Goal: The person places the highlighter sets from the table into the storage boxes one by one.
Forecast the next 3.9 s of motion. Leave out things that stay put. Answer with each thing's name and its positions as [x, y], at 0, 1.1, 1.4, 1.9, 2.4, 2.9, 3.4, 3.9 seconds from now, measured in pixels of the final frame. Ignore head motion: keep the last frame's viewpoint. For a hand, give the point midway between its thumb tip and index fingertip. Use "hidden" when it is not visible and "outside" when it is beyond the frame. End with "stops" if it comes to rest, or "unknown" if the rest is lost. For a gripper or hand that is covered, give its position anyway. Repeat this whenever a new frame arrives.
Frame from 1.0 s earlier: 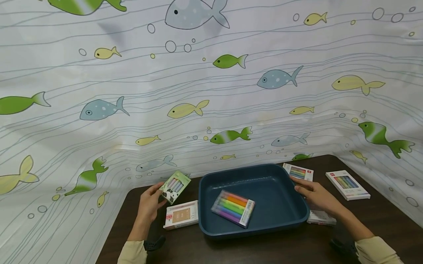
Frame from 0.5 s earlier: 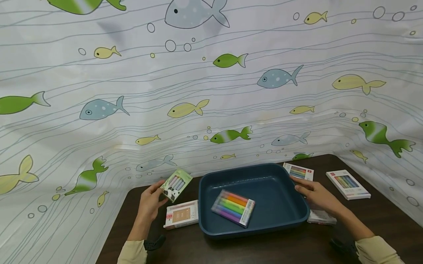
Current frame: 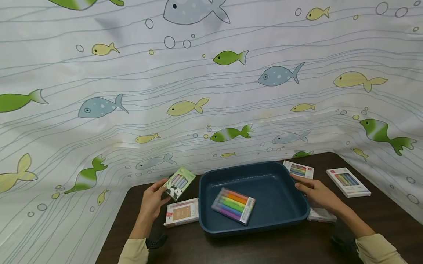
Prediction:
green panda highlighter box: [179, 183] [183, 182] [184, 182] [186, 181] [193, 181] [197, 181] [202, 184] [209, 187]
left hand: [161, 183] [165, 182] [166, 181] [168, 182] [174, 181] [178, 181] [184, 183] [191, 186]

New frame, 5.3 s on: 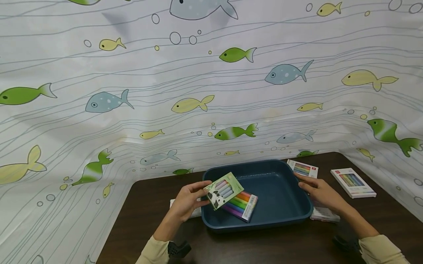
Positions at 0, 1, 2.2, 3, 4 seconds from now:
left hand: [205, 187] [207, 189] [206, 182] [192, 183] [170, 189]

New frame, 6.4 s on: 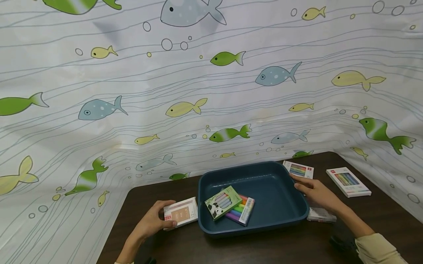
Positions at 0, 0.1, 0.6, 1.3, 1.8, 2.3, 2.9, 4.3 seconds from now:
white and peach highlighter box: [180, 213] [181, 213] [180, 214] [179, 214] [179, 214] [179, 212] [174, 206] [175, 206]
left hand: [171, 214] [171, 214] [169, 215] [168, 212] [166, 209] [164, 207] [158, 203] [159, 201]

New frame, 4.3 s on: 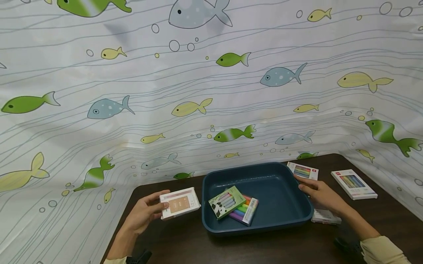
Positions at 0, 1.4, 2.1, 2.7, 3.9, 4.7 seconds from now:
white and peach highlighter box: [180, 204] [182, 203] [188, 206] [196, 209] [214, 207] [223, 210]
left hand: [164, 199] [165, 199] [172, 201] [181, 204] [198, 201] [207, 203]

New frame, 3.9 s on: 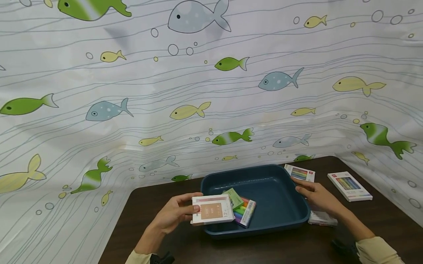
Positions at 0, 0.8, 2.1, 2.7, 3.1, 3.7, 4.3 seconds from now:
white and peach highlighter box: [212, 210] [221, 212] [226, 219] stops
left hand: [196, 203] [205, 205] [203, 196] [194, 189] [194, 189] [196, 192] [196, 192]

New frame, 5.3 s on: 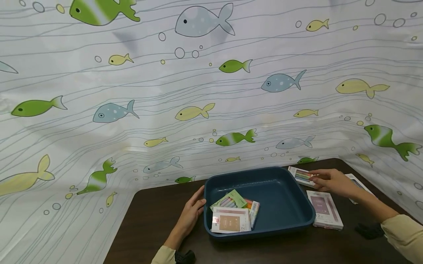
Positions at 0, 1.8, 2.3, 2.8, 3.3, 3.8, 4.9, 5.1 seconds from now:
long white box of multicolored highlighters: [356, 184] hidden hidden [346, 185] [345, 185] [345, 183] [343, 184] [341, 184]

